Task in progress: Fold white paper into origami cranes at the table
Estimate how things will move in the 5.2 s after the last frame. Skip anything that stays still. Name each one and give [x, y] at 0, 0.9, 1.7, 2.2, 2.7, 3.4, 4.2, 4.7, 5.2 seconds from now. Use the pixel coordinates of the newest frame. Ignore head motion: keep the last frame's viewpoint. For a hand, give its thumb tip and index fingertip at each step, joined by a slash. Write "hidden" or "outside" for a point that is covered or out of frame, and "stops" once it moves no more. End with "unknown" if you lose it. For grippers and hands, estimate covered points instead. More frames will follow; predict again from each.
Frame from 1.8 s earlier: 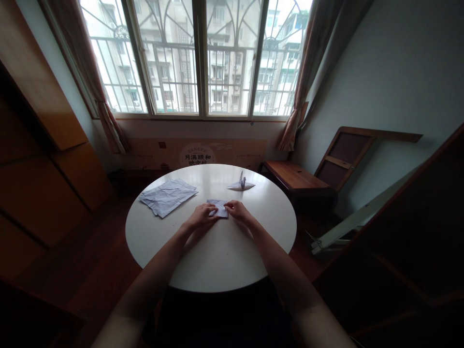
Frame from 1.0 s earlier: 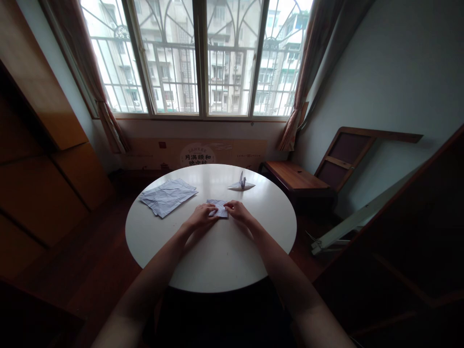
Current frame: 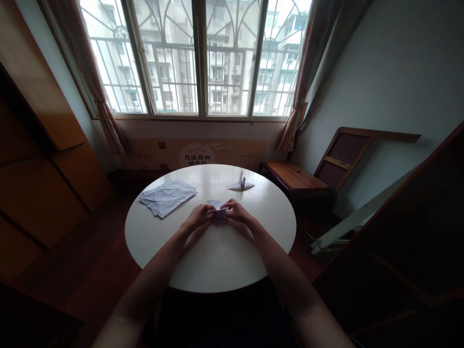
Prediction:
left hand: [214, 214]/[217, 213] [216, 216]/[217, 213] [217, 221]/[218, 213] [217, 220]/[218, 211] [208, 214]/[212, 208] [205, 211]/[210, 210] [213, 220]/[212, 217] [217, 220]/[214, 212] [211, 215]/[214, 211]

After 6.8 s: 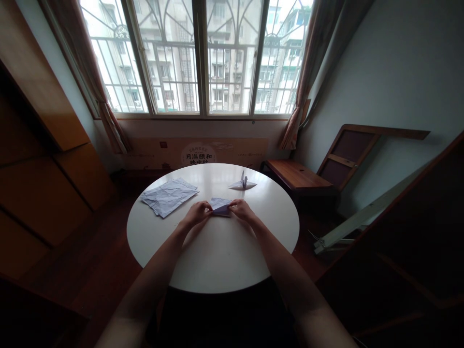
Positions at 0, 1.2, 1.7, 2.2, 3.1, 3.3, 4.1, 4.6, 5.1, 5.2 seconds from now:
left hand: [212, 213]/[214, 212] [215, 214]/[214, 215] [215, 214]/[212, 215] [214, 214]/[211, 216] [219, 216]/[220, 216] [220, 218]/[221, 217] [223, 218]/[221, 222] [224, 222]/[226, 220] [222, 220]/[226, 215] [222, 219]/[225, 215]

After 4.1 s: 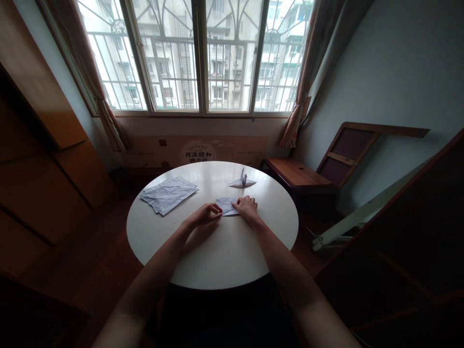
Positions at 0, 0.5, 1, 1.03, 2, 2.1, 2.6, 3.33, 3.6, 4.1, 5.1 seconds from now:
right hand: [233, 203]/[237, 205] [233, 203]/[237, 205] [234, 201]/[230, 199] [234, 202]/[228, 200] [231, 208]/[223, 207] stops

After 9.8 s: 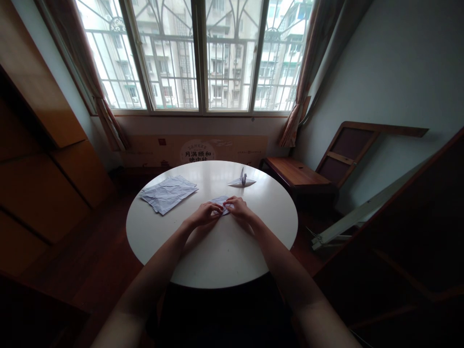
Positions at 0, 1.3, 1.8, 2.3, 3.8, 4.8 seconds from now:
right hand: [225, 207]/[223, 205] [225, 207]/[223, 205] [225, 207]/[223, 205] [221, 210]/[222, 214] [229, 206]/[230, 204] [228, 207]/[229, 203]

